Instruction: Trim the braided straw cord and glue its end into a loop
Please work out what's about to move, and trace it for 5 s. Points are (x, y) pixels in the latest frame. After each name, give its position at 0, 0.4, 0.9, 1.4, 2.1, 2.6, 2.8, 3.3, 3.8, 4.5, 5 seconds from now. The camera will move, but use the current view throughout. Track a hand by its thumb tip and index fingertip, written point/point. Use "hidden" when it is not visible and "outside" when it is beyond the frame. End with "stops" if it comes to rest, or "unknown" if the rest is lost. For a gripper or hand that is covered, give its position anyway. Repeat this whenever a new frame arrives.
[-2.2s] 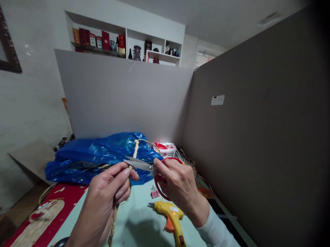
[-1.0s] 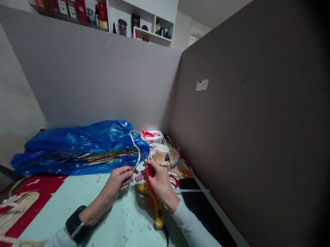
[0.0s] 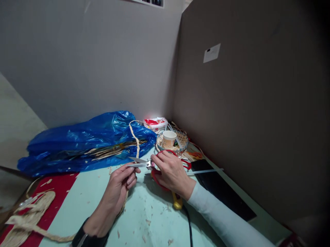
red-handled scissors: (152, 165) (152, 164) (160, 159) (163, 154) (161, 158) (167, 151) (169, 150) (170, 147) (152, 162) stops
braided straw cord: (137, 158) (138, 156) (147, 164) (149, 169) (150, 163) (152, 164) (151, 162) (148, 153) (136, 154) (137, 155) (139, 154)
left hand: (134, 164)/(137, 161) (136, 164)/(138, 161) (143, 168)/(143, 165) (146, 170)/(148, 171) (147, 168)/(148, 171) (148, 171)/(147, 167) (146, 170)/(145, 167) (141, 163)/(142, 163) (136, 160)/(138, 160) (137, 161)/(138, 170) (137, 161)/(138, 172)
right hand: (156, 168)/(152, 164) (156, 166)/(154, 168) (148, 162)/(151, 159) (152, 161)/(157, 156) (149, 166)/(152, 158) (155, 156)/(160, 153) (157, 153)/(163, 151) (160, 148)/(163, 147) (151, 170)/(151, 162) (155, 167)/(154, 163) (157, 166)/(155, 166)

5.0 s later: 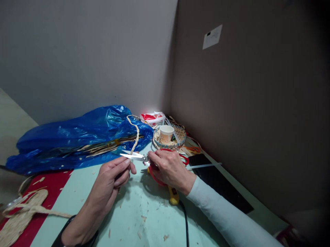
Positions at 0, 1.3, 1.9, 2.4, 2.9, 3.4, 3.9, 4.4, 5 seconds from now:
red-handled scissors: (147, 159) (155, 149) (160, 144) (158, 146) (163, 143) (162, 144) (163, 146) (157, 147) (159, 146)
braided straw cord: (133, 150) (143, 162) (147, 162) stops
left hand: (131, 157)/(132, 168) (146, 165)/(146, 177) (150, 169)/(151, 181) (147, 169)/(147, 175) (146, 165)/(147, 174) (144, 164)/(145, 172) (147, 167)/(148, 173) (146, 166)/(145, 177) (145, 164)/(146, 177)
right hand: (153, 162)/(151, 162) (143, 161)/(147, 151) (147, 155)/(154, 150) (147, 158)/(152, 150) (152, 148)/(156, 146) (151, 151)/(152, 148) (150, 149)/(155, 143) (144, 160)/(151, 144) (148, 159)/(154, 146)

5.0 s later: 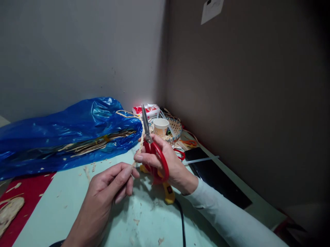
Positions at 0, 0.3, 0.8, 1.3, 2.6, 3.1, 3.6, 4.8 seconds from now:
red-handled scissors: (150, 143) (153, 140) (155, 139) (149, 143) (138, 157) (139, 158) stops
braided straw cord: (135, 163) (135, 162) (135, 161) (134, 162) (110, 151) (114, 150) (115, 148) (106, 155)
left hand: (134, 165)/(136, 179) (134, 165)/(135, 178) (134, 167)/(134, 179) (135, 172)/(134, 178) (108, 167)/(104, 160) (109, 169)/(106, 160) (114, 170)/(109, 162) (101, 160)/(106, 164)
right hand: (135, 160)/(144, 142) (137, 155)/(144, 140) (137, 156)/(145, 140) (132, 167)/(139, 143) (142, 165)/(136, 152) (148, 162)/(137, 153) (148, 162)/(138, 155) (149, 162)/(140, 156)

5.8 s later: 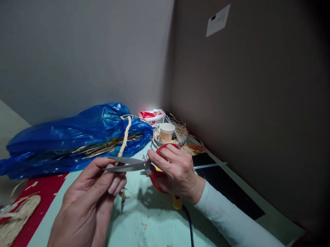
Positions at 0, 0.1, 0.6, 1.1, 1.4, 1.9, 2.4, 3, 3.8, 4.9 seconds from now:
red-handled scissors: (147, 165) (148, 165) (147, 166) (149, 162) (155, 150) (161, 150) (153, 166) (155, 166) (153, 177) (148, 174)
braided straw cord: (120, 156) (120, 156) (121, 157) (126, 159) (142, 160) (145, 175) (139, 186) (137, 185) (128, 184) (114, 180)
left hand: (114, 164)/(113, 164) (114, 164)/(114, 163) (116, 165)/(117, 165) (124, 164)/(122, 163) (145, 170)/(141, 170) (142, 187)/(141, 191) (137, 195)/(136, 197) (135, 196)/(136, 196) (126, 195)/(125, 191) (104, 191)/(107, 185)
right hand: (153, 166)/(147, 155) (154, 165)/(147, 155) (154, 160)/(147, 157) (152, 162)/(149, 165) (138, 169)/(145, 154) (142, 165)/(150, 150) (137, 184)/(144, 170) (137, 182)/(145, 164) (138, 184)/(142, 170) (154, 179)/(145, 170)

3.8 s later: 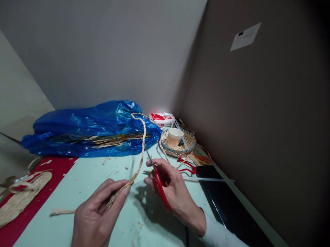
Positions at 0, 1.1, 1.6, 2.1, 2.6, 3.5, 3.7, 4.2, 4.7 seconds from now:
red-handled scissors: (157, 178) (152, 174) (145, 186) (146, 186) (146, 188) (151, 180) (161, 170) (159, 169) (173, 160)
braided straw cord: (133, 179) (121, 173) (115, 175) (120, 174) (121, 175) (127, 174) (132, 176) (145, 190) (149, 186)
left hand: (130, 189)/(130, 185) (112, 181)/(113, 176) (115, 180)/(109, 180) (119, 181)/(114, 180) (119, 183)/(115, 180) (122, 182)/(119, 179) (126, 182)/(125, 182) (145, 193)/(145, 197) (143, 195)/(143, 197)
right hand: (143, 181)/(148, 169) (157, 181)/(150, 170) (154, 194)/(143, 182) (154, 194)/(145, 181) (156, 198)/(145, 189) (151, 188)/(150, 190) (148, 173)/(151, 169) (142, 183)/(153, 167) (153, 169)/(163, 157)

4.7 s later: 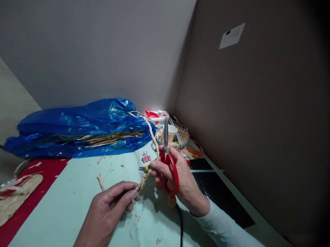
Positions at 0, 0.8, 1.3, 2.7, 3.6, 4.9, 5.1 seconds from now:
red-handled scissors: (167, 154) (149, 169) (147, 172) (160, 164) (168, 151) (160, 164) (151, 180)
braided straw cord: (144, 180) (109, 166) (112, 168) (126, 167) (143, 172) (124, 165) (119, 165)
left hand: (140, 188)/(140, 191) (104, 174)/(107, 170) (106, 177)/(109, 171) (117, 178)/(120, 177) (132, 181)/(136, 189) (106, 175)/(106, 175) (102, 174)/(102, 174)
right hand: (148, 163)/(158, 152) (156, 171)/(149, 161) (154, 171)/(145, 160) (148, 164)/(149, 162) (154, 155)/(160, 152) (147, 169)/(151, 163) (141, 190)/(146, 182)

